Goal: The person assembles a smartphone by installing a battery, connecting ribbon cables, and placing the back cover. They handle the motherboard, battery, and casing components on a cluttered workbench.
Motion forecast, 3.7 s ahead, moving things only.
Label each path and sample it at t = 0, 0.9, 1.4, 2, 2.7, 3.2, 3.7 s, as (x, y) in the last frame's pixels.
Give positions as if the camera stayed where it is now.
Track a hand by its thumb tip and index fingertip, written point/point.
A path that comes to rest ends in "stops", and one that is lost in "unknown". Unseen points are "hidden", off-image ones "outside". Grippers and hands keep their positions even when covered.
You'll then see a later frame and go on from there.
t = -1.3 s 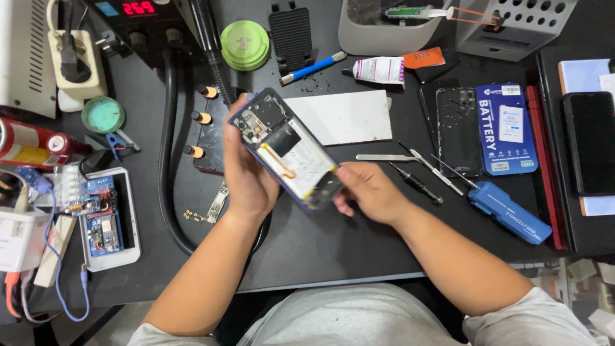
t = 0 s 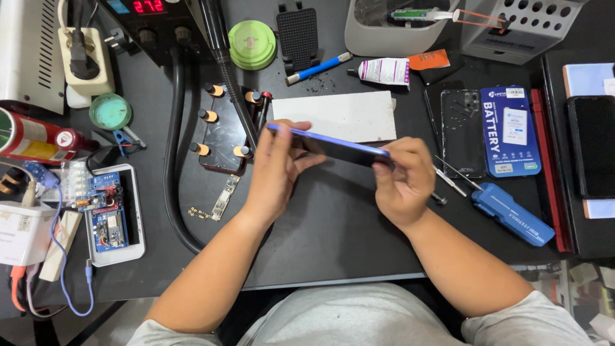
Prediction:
blue smartphone with exposed internals: (330, 148) (357, 158) (333, 157) (340, 153) (322, 158) (304, 148) (280, 133)
left hand: (295, 132)/(298, 121) (329, 162)/(324, 145) (320, 166)/(304, 134) (319, 170)/(315, 159) (315, 150)/(323, 129) (292, 132)/(302, 118) (246, 118)/(279, 97)
right hand: (373, 160)/(384, 151) (376, 170)/(397, 147) (371, 160)/(373, 154) (370, 166)/(410, 131) (328, 180)/(330, 140) (325, 174)/(331, 138) (322, 185)/(326, 168)

